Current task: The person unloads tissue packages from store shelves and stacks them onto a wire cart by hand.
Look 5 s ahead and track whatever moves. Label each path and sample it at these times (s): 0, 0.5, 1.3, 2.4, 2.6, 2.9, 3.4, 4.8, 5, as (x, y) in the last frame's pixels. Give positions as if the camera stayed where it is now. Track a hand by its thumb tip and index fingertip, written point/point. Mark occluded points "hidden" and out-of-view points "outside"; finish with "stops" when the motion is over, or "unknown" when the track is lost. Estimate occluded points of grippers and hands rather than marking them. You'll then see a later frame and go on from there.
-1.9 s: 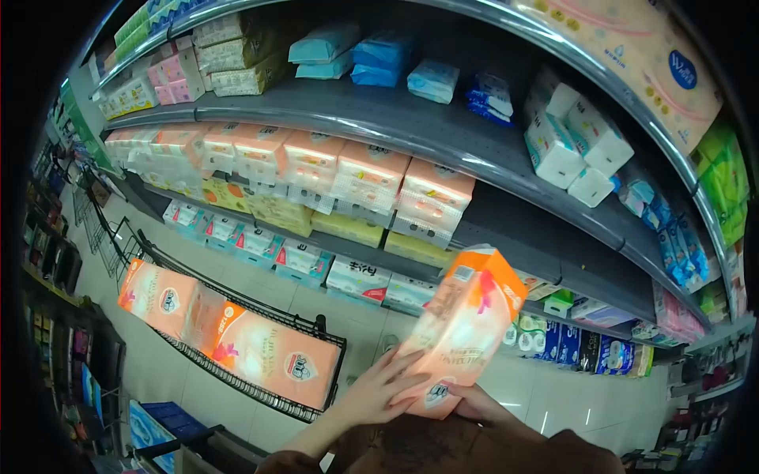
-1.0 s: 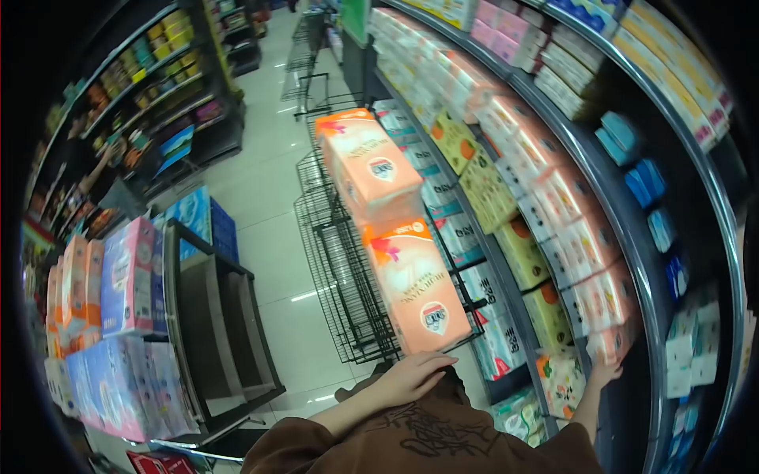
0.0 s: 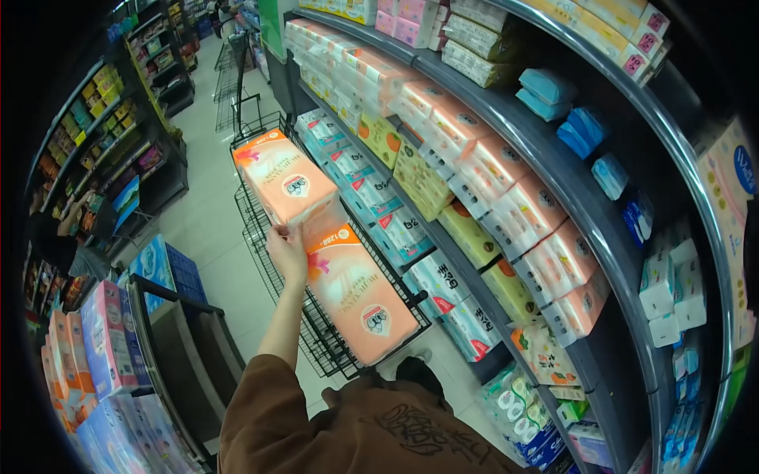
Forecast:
orange tissue multipack: (285, 178) (314, 251) (392, 316) (588, 306) (586, 306) (592, 310) (587, 305) stops
orange tissue multipack: (356, 292) (356, 292) (356, 292) (356, 292) (356, 292) (356, 292) (356, 292) (488, 326) (550, 379)
left hand: (299, 226)/(289, 231) (330, 317)/(324, 313) (387, 411)/(355, 355) (452, 407)/(447, 394) (443, 410)/(440, 399) (442, 397)/(441, 386) (370, 356)/(365, 343) (473, 418)/(458, 363) (503, 425)/(519, 380)
right hand: (467, 432)/(468, 433) (489, 379)/(486, 376) (433, 391)/(432, 354) (602, 323)/(604, 316) (609, 313)/(614, 311) (603, 329)/(610, 321) (594, 327)/(598, 325) (518, 415)/(501, 375) (516, 433)/(513, 408)

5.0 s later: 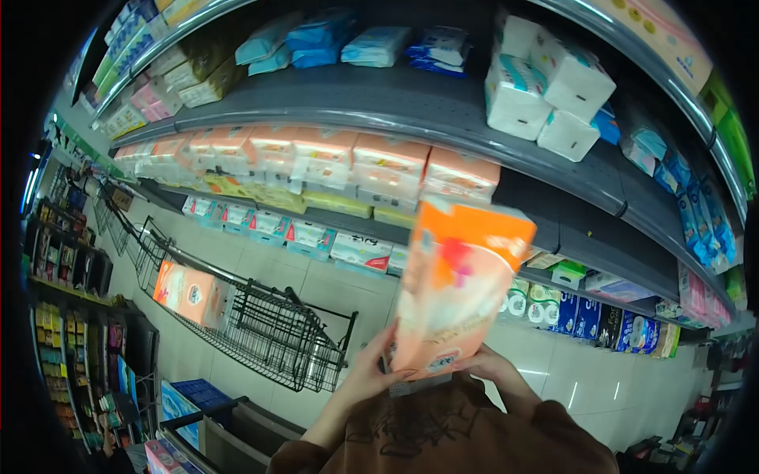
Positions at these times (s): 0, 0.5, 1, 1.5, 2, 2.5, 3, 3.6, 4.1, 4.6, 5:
orange tissue multipack: (457, 288) (526, 240) (519, 199) (517, 207) (517, 207) (517, 207) (517, 207) hidden hidden hidden hidden
orange tissue multipack: (187, 292) (187, 292) (187, 292) (187, 292) (185, 292) (164, 297) (445, 339) (532, 244) (523, 197) (517, 203) (517, 203)
left hand: (408, 375)/(392, 322) (488, 317)/(485, 283) (374, 348)/(365, 328) (211, 327)/(213, 330) (201, 311)/(210, 315) (155, 344)/(159, 334) (384, 409)/(389, 405) (492, 297)/(493, 288) (405, 340)/(402, 335) (375, 435)/(377, 437) (359, 436)/(360, 432)
right hand: (455, 366)/(443, 338) (558, 287)/(550, 278) (530, 215)/(540, 210) (425, 337)/(420, 329) (462, 397)/(461, 396) (401, 337)/(402, 330) (455, 332)/(435, 322) (545, 296)/(542, 277) (529, 209)/(537, 200) (463, 316)/(468, 293) (348, 410)/(336, 390)

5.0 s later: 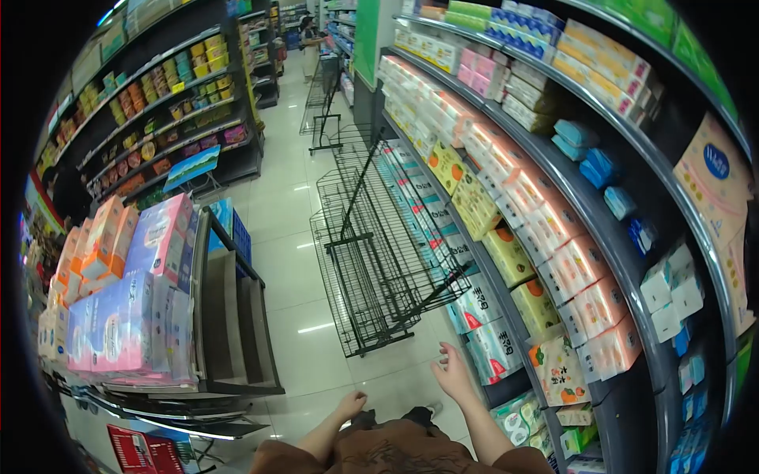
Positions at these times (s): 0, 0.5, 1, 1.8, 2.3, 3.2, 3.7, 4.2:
black wire cart: (379, 249) (370, 244) (390, 232) (387, 199) (372, 190) (375, 170) (363, 136) hidden
left hand: (365, 398)/(364, 397) (297, 444)/(298, 447) (281, 385)/(282, 387) (298, 277)/(298, 279) (253, 232)/(252, 236) (282, 156)/(282, 160) (310, 146)/(311, 149) unknown
right hand: (433, 364)/(443, 344) (383, 329)/(392, 299) (422, 304)/(431, 294) (388, 248)/(404, 231) (355, 173)/(362, 167) (362, 164)/(375, 165) (362, 119)/(368, 126) unknown

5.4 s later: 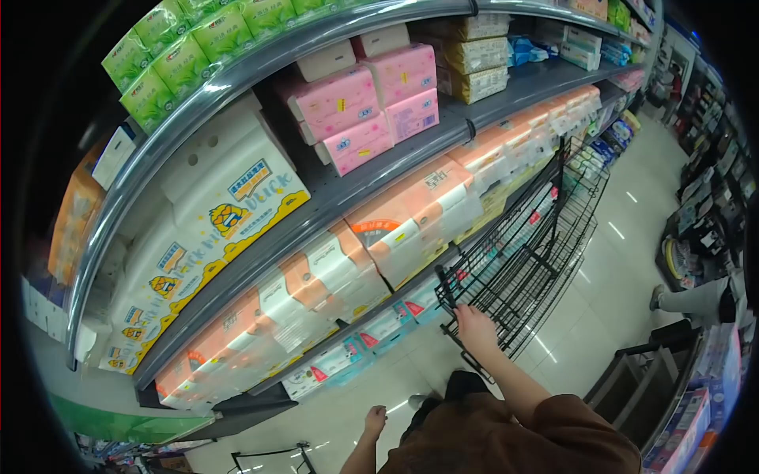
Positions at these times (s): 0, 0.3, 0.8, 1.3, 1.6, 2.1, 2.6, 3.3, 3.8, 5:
black wire cart: (522, 261) (524, 251) (525, 245) (527, 234) stops
bunch of four pink tissue packs: (374, 110) (374, 110) (374, 110) (374, 110) (374, 105) (450, 126) (525, 248) (502, 279) (499, 287) (499, 287)
single pink tissue pack: (383, 40) (383, 40) (383, 40) (383, 40) (383, 40) (383, 40) (383, 40) (383, 40) (383, 40) (398, 47)
left hand: (384, 408)/(385, 408) (391, 399)/(391, 399) (409, 359)/(408, 355) (362, 199)/(338, 175) (355, 134)/(301, 119) (438, 189)/(370, 166) (526, 300)/(482, 278) (505, 318)/(500, 309) (450, 281)/(450, 265) (281, 115)/(296, 116)
right hand: (459, 313)/(463, 311) (456, 311)/(459, 310) (458, 310)/(454, 307) (471, 142)/(472, 121) (427, 83)/(431, 69) (522, 128)/(524, 104) (566, 228)/(563, 214) (518, 248)/(521, 249) (507, 220)/(504, 209) (437, 55)/(416, 61)

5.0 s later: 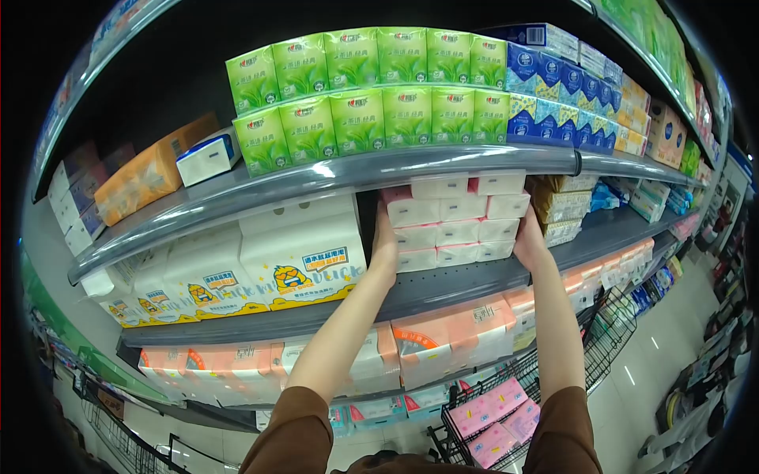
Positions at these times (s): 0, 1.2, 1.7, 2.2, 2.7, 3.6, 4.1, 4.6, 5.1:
stack of pink tissue packs: (457, 231) (476, 243) (485, 257) (487, 263) (491, 274) (501, 298) (498, 318) (492, 368) outside
single pink tissue pack: (439, 186) (460, 192) (462, 196) (460, 194) (460, 195) (440, 226) (429, 241) stops
single pink tissue pack: (499, 182) (522, 187) (525, 190) (527, 193) (527, 194) (521, 212) (482, 224) stops
left hand: (375, 205)/(386, 208) (389, 221)/(400, 213) (395, 230)/(414, 223) (391, 241)/(408, 230) (393, 250)/(418, 239) (399, 285)/(425, 273) (408, 298)/(449, 293) (407, 364)/(433, 353) outside
right hand: (529, 200)/(508, 197) (548, 201)/(524, 195) (558, 214)/(534, 207) (564, 220)/(539, 212) (572, 230)/(548, 222) (583, 260)/(556, 253) (565, 253)/(532, 263) (573, 326)/(543, 324) outside

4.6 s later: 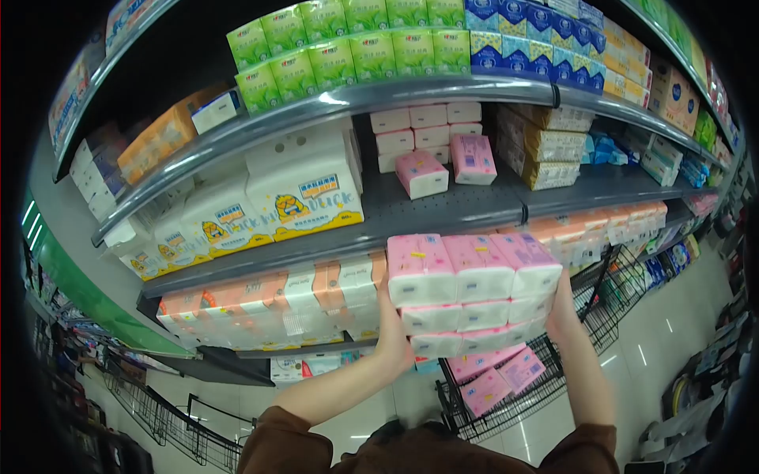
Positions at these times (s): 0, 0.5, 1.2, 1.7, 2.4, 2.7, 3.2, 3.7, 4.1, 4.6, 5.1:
stack of pink tissue packs: (477, 296) (490, 447) (565, 416) (586, 317) (564, 308) (564, 311) (556, 315) stops
single pink tissue pack: hidden hidden hidden hidden (580, 263) (575, 268) (581, 264) (623, 270) (610, 279) (610, 279) hidden
left hand: (384, 275)/(415, 272) (402, 437)/(422, 429) (504, 418)/(518, 403) (557, 347)/(544, 333) (567, 288)/(540, 282) (564, 294)/(537, 288) (528, 366)/(524, 355) (530, 382)/(527, 368) (545, 384)/(547, 366) (561, 374)/(567, 359) (552, 375)/(557, 358)
right hand: (563, 261)/(534, 259) (568, 455)/(557, 440) (632, 414)/(621, 402) (635, 293)/(620, 288) (593, 253)/(583, 260) (592, 256)/(585, 262) (575, 269)/(591, 245) (619, 277)/(631, 268) (631, 336)/(636, 327) outside (521, 447)/(532, 443)

